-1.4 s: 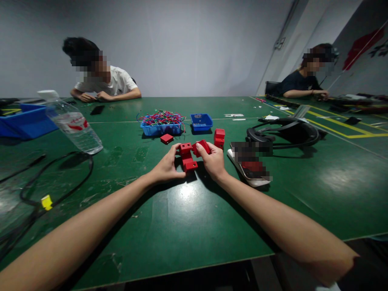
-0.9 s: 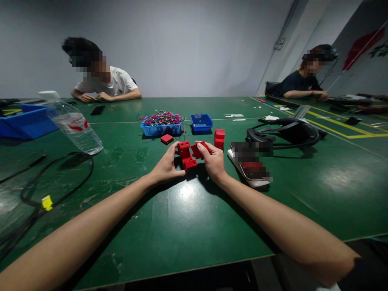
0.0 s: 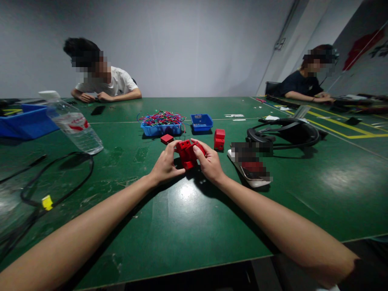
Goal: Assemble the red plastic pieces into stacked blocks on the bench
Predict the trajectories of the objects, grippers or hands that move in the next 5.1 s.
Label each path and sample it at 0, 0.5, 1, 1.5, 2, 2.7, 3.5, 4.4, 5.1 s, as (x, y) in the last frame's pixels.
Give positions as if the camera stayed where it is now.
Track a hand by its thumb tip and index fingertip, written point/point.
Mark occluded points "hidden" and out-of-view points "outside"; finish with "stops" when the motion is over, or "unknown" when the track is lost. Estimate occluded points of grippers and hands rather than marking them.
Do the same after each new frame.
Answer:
red plastic insert piece: (198, 149) (197, 150) (192, 152) (190, 152) (188, 157) (187, 154) (190, 156) stops
left hand: (186, 168)/(183, 142) (187, 167)/(181, 144) (187, 167)/(183, 142) (185, 166)/(183, 139) (187, 169)/(183, 141) (187, 169)/(184, 141) (187, 174)/(187, 141) (190, 173)/(185, 139) (175, 156)/(170, 140)
right hand: (194, 147)/(189, 140) (194, 148)/(191, 141) (196, 147)/(187, 140) (191, 149)/(187, 136) (180, 166)/(179, 147) (181, 162)/(183, 140) (185, 161)/(187, 140) (183, 179)/(186, 140) (182, 175)/(190, 142)

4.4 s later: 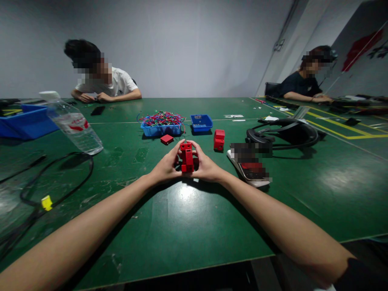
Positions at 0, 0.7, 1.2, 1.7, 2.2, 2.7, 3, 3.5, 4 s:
flat red plastic cover: (167, 140) (168, 139) (168, 142) (172, 149) (194, 161) (194, 162) (194, 162) (194, 156) (198, 146)
left hand: (190, 173)/(185, 140) (175, 156)/(170, 140) (173, 155)/(171, 142) (174, 156)/(173, 145) (186, 174)/(188, 143) (189, 164)/(186, 148) stops
right hand: (182, 179)/(185, 140) (181, 175)/(190, 143) (181, 178)/(187, 144) (181, 180)/(184, 143) (183, 180)/(183, 144) (182, 177)/(183, 150) (188, 172)/(186, 159) (194, 162)/(194, 153) (195, 152)/(200, 135)

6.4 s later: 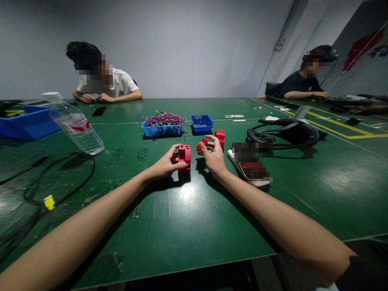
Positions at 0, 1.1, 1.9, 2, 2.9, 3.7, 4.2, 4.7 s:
right hand: (200, 142)/(206, 137) (207, 141)/(203, 144) (202, 144)/(205, 138) (201, 146)/(205, 139) (212, 137)/(199, 152) (195, 148)/(203, 147) (199, 156)/(201, 148) (198, 145)/(202, 141)

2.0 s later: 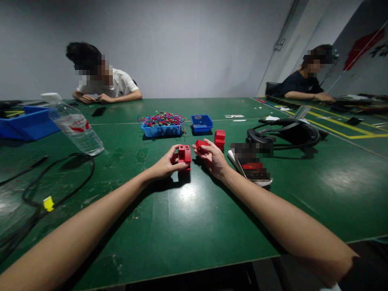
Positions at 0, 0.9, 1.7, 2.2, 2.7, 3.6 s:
flat red plastic cover: (202, 147) (203, 150) (202, 148) (203, 151) (202, 146) (186, 152)
right hand: (201, 147)/(205, 139) (212, 137)/(199, 152) (195, 149)/(203, 148) (199, 157)/(201, 148) (198, 146)/(201, 142) (188, 161)/(188, 142)

